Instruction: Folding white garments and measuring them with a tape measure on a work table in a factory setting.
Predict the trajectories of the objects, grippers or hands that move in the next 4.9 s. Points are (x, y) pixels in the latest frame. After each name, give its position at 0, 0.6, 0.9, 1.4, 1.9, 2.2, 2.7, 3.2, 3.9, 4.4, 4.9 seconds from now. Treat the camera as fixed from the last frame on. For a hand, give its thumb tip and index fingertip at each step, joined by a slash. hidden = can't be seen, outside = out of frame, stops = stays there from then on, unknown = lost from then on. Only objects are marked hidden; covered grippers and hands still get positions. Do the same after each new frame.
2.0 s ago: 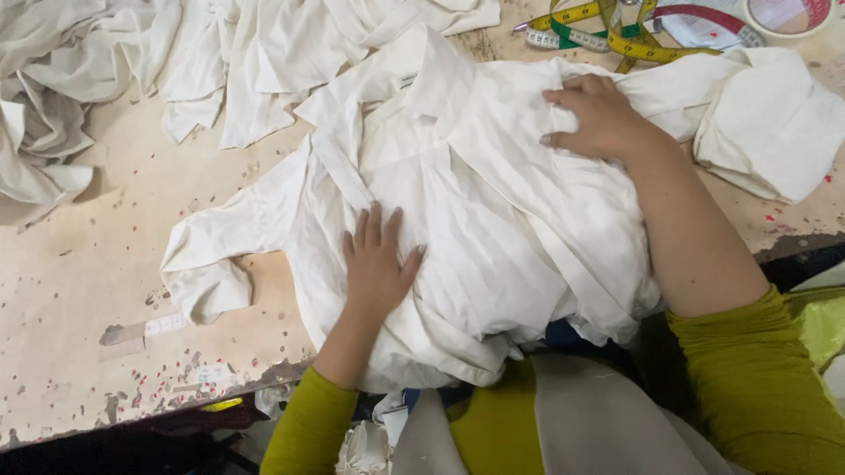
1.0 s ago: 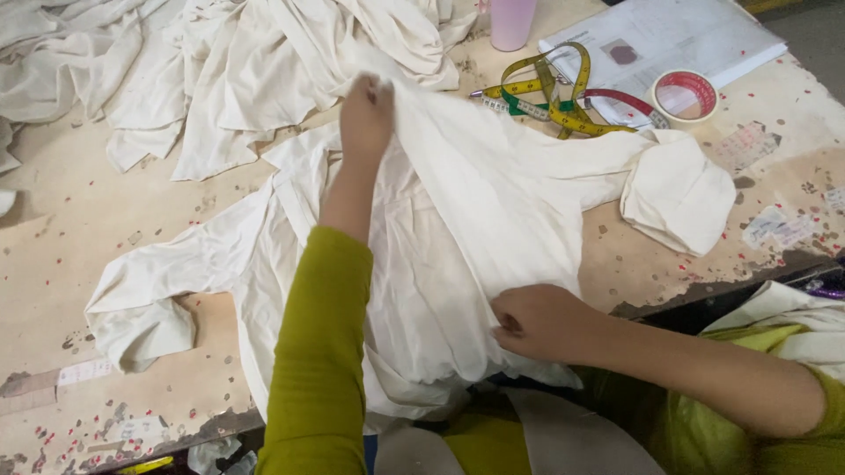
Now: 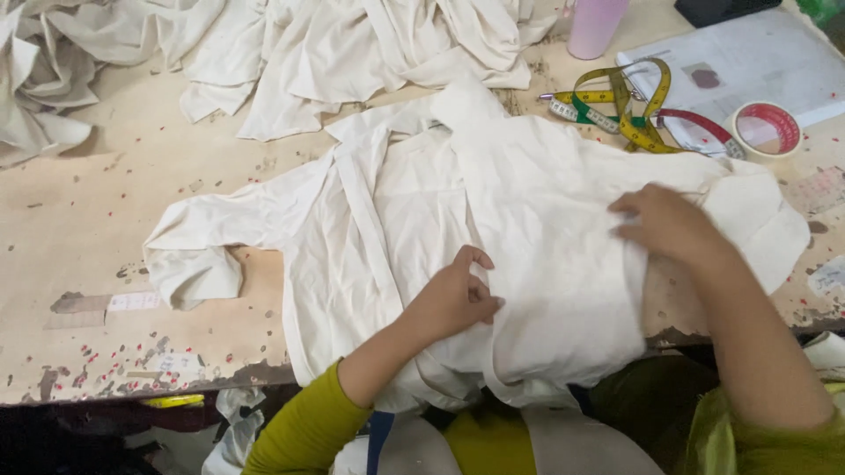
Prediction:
white collared long-sleeve shirt: (462, 251) (464, 251) (472, 241) (480, 240) (480, 243) (486, 244) (483, 238) (480, 242) (481, 242) (493, 238) (493, 242)
left hand: (496, 304)/(489, 275) (521, 327)/(505, 269) (478, 319)/(461, 294) (416, 335)/(387, 314) (419, 326)/(416, 296) (493, 349)/(508, 322) (521, 382)/(524, 344) (297, 292)/(297, 281) (313, 317)/(318, 314) (311, 229)/(293, 217) (329, 254)/(323, 260)
right hand: (615, 232)/(614, 209) (449, 170)/(460, 134) (419, 137)/(430, 124) (347, 179)/(356, 153) (385, 77)/(406, 86) (463, 142)/(476, 136) (470, 149)/(480, 127) (437, 222)/(438, 186) stops

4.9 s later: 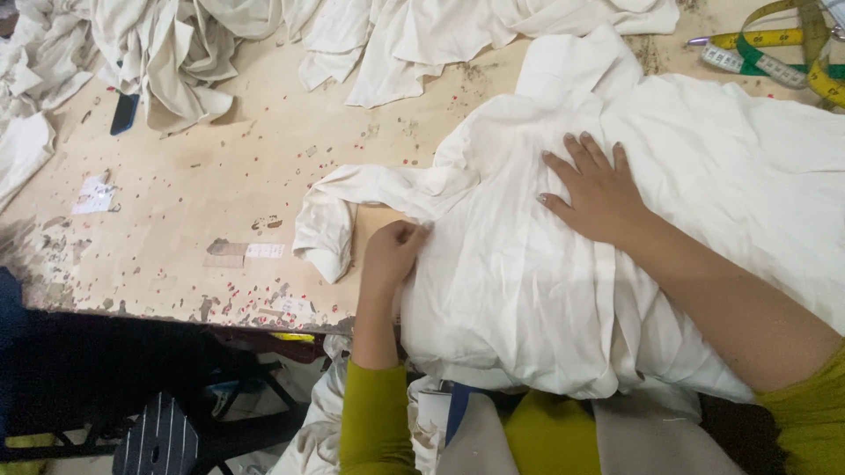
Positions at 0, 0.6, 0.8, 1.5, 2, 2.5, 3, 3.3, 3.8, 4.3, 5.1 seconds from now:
white collared long-sleeve shirt: (607, 224) (600, 218) (604, 219) (611, 231) (619, 238) (615, 234) (568, 230) (550, 229) (548, 227) (545, 225) (541, 237)
left hand: (423, 226)/(417, 230) (419, 322)/(408, 320) (414, 317)/(409, 318) (408, 312)/(401, 304) (465, 275)/(433, 227) (605, 286)/(609, 225) (568, 266)/(571, 207) (553, 278)/(561, 216) (548, 285)/(559, 221) (546, 290)/(558, 224) (543, 295)/(556, 229)
right hand: (543, 195)/(546, 159) (483, 184)/(479, 175) (425, 232)/(414, 231) (428, 229)/(414, 193) (558, 307)/(534, 249) (672, 226)/(668, 217) outside (749, 169)/(790, 173) (752, 204)/(806, 162) outside (693, 223)/(709, 172)

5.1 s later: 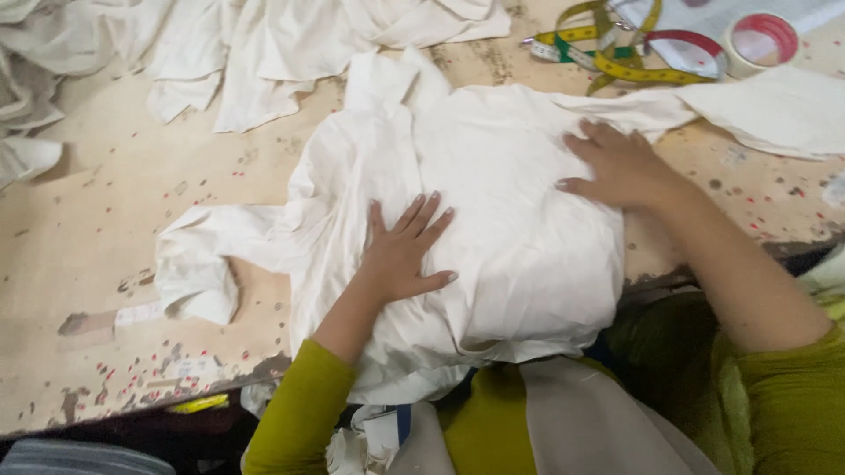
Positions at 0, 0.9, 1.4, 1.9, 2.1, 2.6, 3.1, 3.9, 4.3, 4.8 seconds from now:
white collared long-sleeve shirt: (442, 222) (435, 218) (452, 216) (459, 217) (459, 219) (464, 216) (453, 230) (454, 216) (452, 205) (455, 200)
left hand: (456, 274)/(453, 211) (429, 280)/(423, 268) (463, 307)/(448, 277) (452, 288)/(437, 264) (463, 288)/(441, 258) (458, 295)/(454, 261) (452, 328)/(448, 282) (413, 125)/(416, 107) (398, 116)/(399, 109) (396, 104)/(403, 98)
right hand: (560, 182)/(561, 138) (436, 192)/(427, 165) (444, 205)/(461, 218) (476, 331)/(490, 324) (481, 358)/(488, 338) (481, 393)/(503, 365) (426, 162)/(418, 126) (429, 121)/(428, 118) (428, 116)/(430, 104) (428, 123)/(414, 131)

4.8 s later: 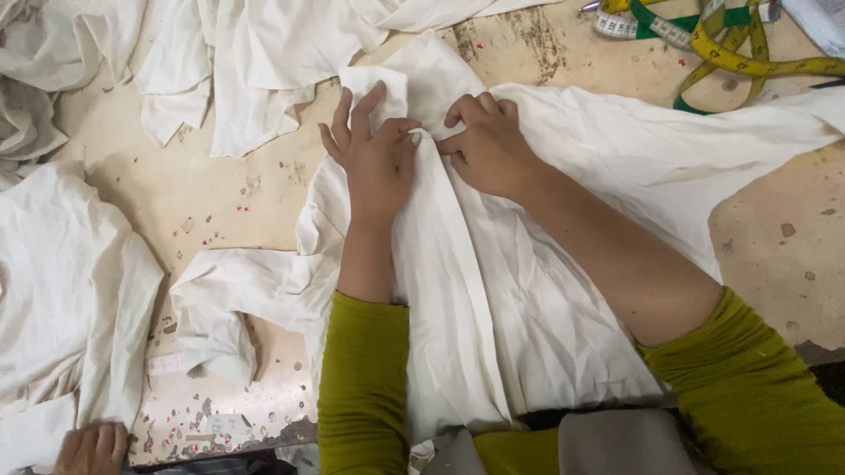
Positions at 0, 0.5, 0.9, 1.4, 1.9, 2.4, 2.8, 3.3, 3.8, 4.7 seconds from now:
white collared long-sleeve shirt: (488, 251) (490, 247) (492, 247) (483, 248) (490, 260) (495, 277) (493, 279) (503, 290) (497, 287) (503, 274)
left hand: (410, 137)/(418, 130) (416, 140)/(418, 135) (419, 135)/(422, 124) (432, 173)/(438, 150) (451, 194)/(440, 158) (472, 201)/(438, 159) (478, 203)/(445, 160) (487, 208)/(453, 164) (485, 206)/(453, 163) (378, 195)/(400, 172)
right hand: (453, 149)/(436, 158) (452, 152)/(441, 140) (449, 152)/(442, 143) (454, 164)/(449, 147) (740, 246)/(748, 267) (701, 220)/(716, 205) (721, 221)/(743, 206) (522, 397)/(515, 380) (493, 297)/(490, 287) (419, 239)/(431, 179)

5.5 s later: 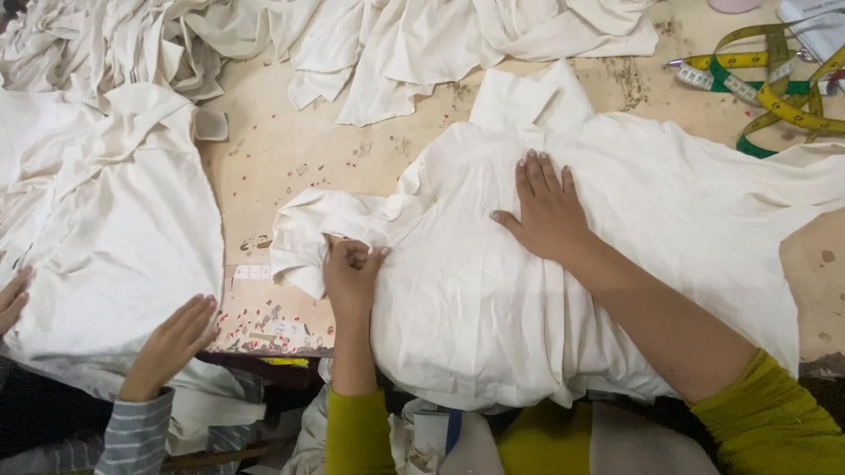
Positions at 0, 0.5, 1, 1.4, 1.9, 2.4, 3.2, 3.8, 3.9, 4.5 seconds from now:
white collared long-sleeve shirt: (561, 251) (564, 249) (561, 253) (557, 253) (556, 248) (561, 249) (561, 243) (550, 252) (550, 252) (564, 281)
left hand: (381, 249)/(364, 252) (366, 254)/(350, 249) (399, 179)/(394, 178) (364, 159)/(360, 153) (381, 176)/(372, 182) (398, 172)/(389, 148) unknown
right hand: (494, 211)/(521, 167) (494, 207)/(521, 164) (491, 213)/(518, 168) (491, 212)/(518, 168) (490, 210)/(519, 167) (490, 211)/(517, 168) (489, 209)/(516, 166) (488, 209)/(515, 167) (491, 209)/(516, 168) (562, 105)/(565, 98)

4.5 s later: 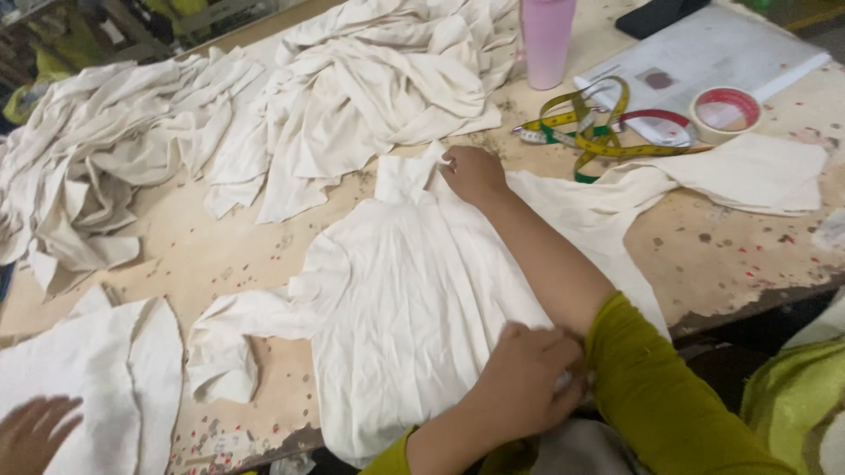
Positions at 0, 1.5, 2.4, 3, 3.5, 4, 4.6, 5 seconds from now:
multicolored tape measure: (597, 127) (597, 127) (597, 127) (571, 108) (510, 221) (472, 263) (485, 251) (524, 309)
left hand: (584, 381)/(572, 379) (461, 275)/(450, 245) (484, 241)/(451, 209) (487, 230)/(447, 192) (432, 280)/(417, 243) (363, 317)/(361, 299) (471, 365)/(488, 352) (499, 366)/(501, 349)
right hand: (442, 167)/(444, 161) (497, 147)/(505, 117) (435, 198)/(424, 185) (585, 102)/(587, 93) (534, 190)/(526, 181) (544, 182)/(533, 169) (569, 133)/(542, 131) (516, 225)/(498, 224)

